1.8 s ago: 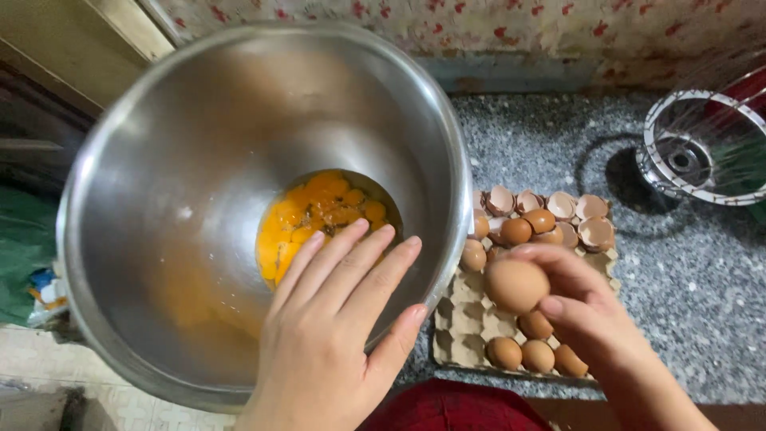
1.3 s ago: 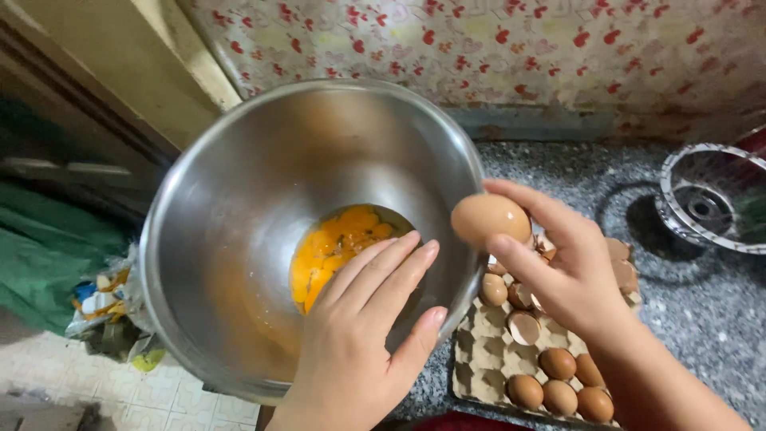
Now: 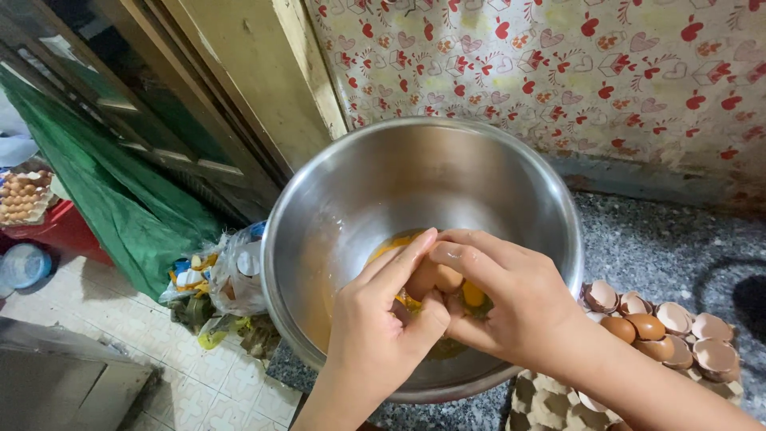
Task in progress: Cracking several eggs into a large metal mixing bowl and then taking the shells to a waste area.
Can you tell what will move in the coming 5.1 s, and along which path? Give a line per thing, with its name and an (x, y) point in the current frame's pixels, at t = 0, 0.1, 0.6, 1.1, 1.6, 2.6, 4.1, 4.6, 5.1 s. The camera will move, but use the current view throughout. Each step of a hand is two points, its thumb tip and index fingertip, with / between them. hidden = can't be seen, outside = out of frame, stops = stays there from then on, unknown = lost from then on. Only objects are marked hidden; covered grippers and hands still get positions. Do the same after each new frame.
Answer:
brown egg: (433, 275) (433, 276) (432, 261) (398, 253) (379, 240) (423, 280) (562, 379) stops
brown egg: hidden hidden hidden hidden hidden hidden (593, 417) (635, 268) (479, 297)
left hand: (434, 295)/(429, 233) (432, 294)/(429, 232) (399, 296)/(413, 243) (395, 289)/(396, 231) (374, 271)/(381, 226) (432, 306)/(426, 243) (476, 325)/(465, 261) (481, 332)/(477, 279) (478, 332)/(489, 263)
right hand: (436, 307)/(434, 250) (435, 309)/(431, 250) (480, 281)/(450, 235) (452, 299)/(421, 255) (469, 308)/(418, 255) (515, 264)/(481, 180) outside/(585, 413) (601, 303)/(644, 263) (500, 290)/(495, 276)

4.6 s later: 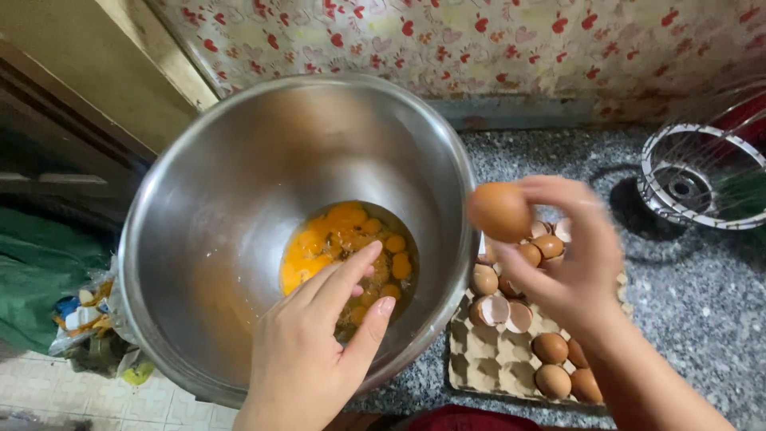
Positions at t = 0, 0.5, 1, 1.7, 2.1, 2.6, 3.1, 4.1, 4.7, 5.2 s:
brown egg: (500, 211) (387, 264) (337, 264) (339, 253) (370, 233) (332, 268) (362, 206) (365, 196) (540, 294) (488, 345)
left hand: (385, 305)/(373, 248) (370, 314)/(362, 235) (332, 295)/(314, 220) (315, 290)/(305, 226) (273, 292)/(278, 235) (270, 290)/(271, 243) (304, 292)/(285, 237) (322, 288)/(304, 242) (423, 329)/(387, 237) (411, 309)/(396, 234)
right hand: (500, 241)/(532, 192) (395, 256)/(393, 240) (364, 295)/(330, 234) (368, 274)/(340, 223) (379, 248)/(349, 203) (343, 298)/(271, 261) (354, 231)/(318, 168) (349, 211)/(328, 131) (563, 273)/(529, 230) (533, 356)/(538, 341)

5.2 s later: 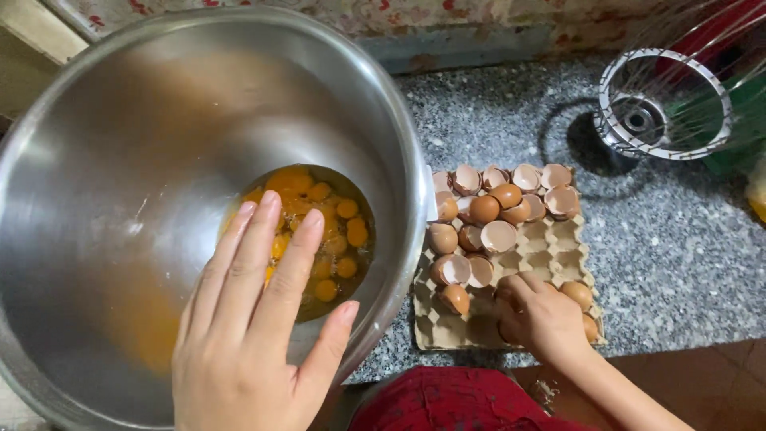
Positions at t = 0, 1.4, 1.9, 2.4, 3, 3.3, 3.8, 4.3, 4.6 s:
brown egg: (509, 299) (388, 158) (179, 301) (169, 311) (174, 254) (117, 282) (144, 277) (255, 225) (248, 203)
left hand: (349, 304)/(314, 218) (319, 327)/(287, 238) (220, 322)/(172, 235) (205, 319)/(163, 236) (143, 309)/(147, 222) (154, 305)/(127, 217) (141, 314)/(68, 229) (283, 341)/(287, 238) (232, 323)/(178, 237)
right hand: (498, 306)/(502, 290) (398, 180)/(392, 115) (246, 288)/(213, 206) (243, 307)/(190, 249) (255, 271)/(171, 242) (253, 278)/(116, 263) (283, 283)/(149, 251) (304, 261)/(161, 157) (318, 224)/(200, 114)

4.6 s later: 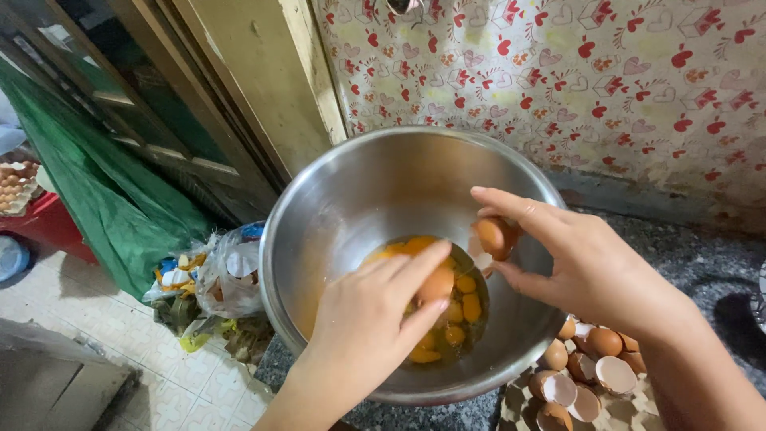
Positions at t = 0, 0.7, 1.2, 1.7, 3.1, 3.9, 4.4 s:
brown egg: (493, 239) (623, 380) (609, 357) stops
brown egg: outside outside outside outside (480, 292) (462, 280) (457, 277)
left hand: (444, 306)/(443, 244) (503, 323)/(504, 257) (492, 326)/(493, 275) (501, 323)/(503, 273) (482, 321)/(482, 254) (461, 296)/(454, 244) (456, 295)/(450, 243)
right hand: (505, 272)/(480, 190) (631, 412)/(641, 350) outside/(629, 410) outside/(602, 421) (486, 289)/(493, 267) (472, 304)/(469, 252) (470, 298)/(461, 249)

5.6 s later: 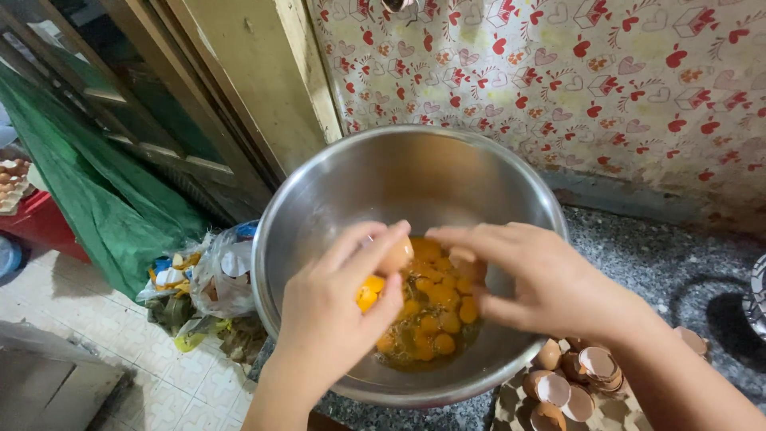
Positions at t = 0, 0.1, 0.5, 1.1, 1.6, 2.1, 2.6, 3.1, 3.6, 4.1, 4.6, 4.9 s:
brown egg: (431, 257) (473, 258) (496, 247) (581, 321) outside stops
brown egg: hidden hidden hidden (642, 418) outside (617, 423) (648, 287) (511, 290) (464, 288) (448, 269) (437, 276) (436, 275)
left hand: (394, 281)/(402, 230) (426, 317)/(437, 253) (431, 333)/(440, 281) (503, 322)/(487, 236) (487, 325)/(486, 260) (485, 326)/(487, 265) (490, 326)/(492, 267) (493, 325)/(506, 254) (463, 320)/(470, 246) (445, 288)/(446, 230) (441, 294)/(441, 233) (435, 296)/(439, 236)
right hand: (484, 303)/(432, 239) (492, 290)/(448, 216) (503, 284)/(480, 194) (587, 366)/(594, 275) outside/(617, 417) (630, 429)/(620, 401) (627, 309)/(669, 267) (516, 281)/(510, 234) (461, 281)/(475, 235) (454, 300)/(450, 247) (437, 301)/(444, 251) (433, 303)/(444, 251)

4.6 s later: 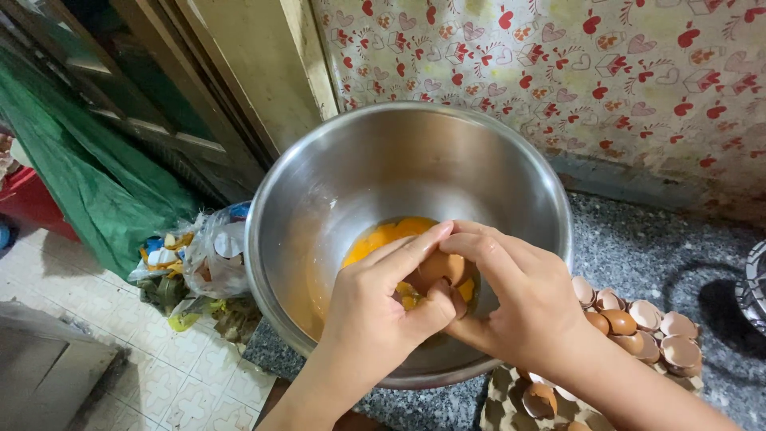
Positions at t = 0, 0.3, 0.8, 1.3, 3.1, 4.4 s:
brown egg: (440, 271) (439, 270) (449, 256) (471, 229) hidden hidden
left hand: (444, 289)/(445, 223) (437, 291)/(444, 226) (418, 276)/(436, 219) (390, 273)/(403, 206) (367, 265)/(365, 222) (367, 258)/(366, 214)
right hand: (439, 295)/(449, 242) (435, 298)/(448, 243) (467, 279)/(464, 228) (486, 258)/(478, 213) (569, 334)/(534, 298) (447, 337)/(440, 330)

